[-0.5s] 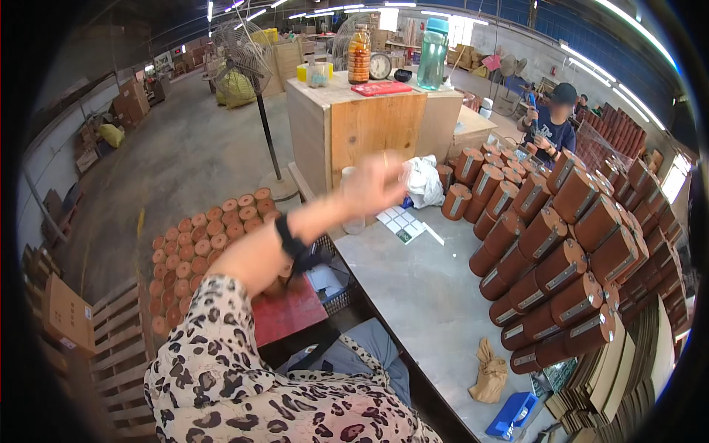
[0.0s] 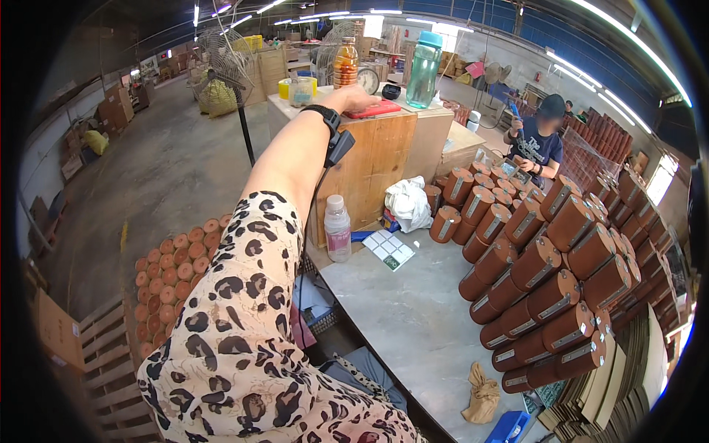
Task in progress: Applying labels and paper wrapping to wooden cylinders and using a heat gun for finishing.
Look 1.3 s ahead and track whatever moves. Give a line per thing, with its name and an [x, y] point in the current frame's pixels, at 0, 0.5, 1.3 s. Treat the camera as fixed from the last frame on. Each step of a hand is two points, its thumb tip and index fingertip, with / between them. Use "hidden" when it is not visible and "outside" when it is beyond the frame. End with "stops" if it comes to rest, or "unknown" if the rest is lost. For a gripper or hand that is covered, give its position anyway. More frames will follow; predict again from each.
smartphone in red case: [374, 109] [376, 101] [430, 332]
left hand: [380, 106]/[359, 104] [377, 114]/[367, 94] [421, 319]/[445, 330]
right hand: [583, 441]/[588, 438] outside [441, 384]/[451, 371]

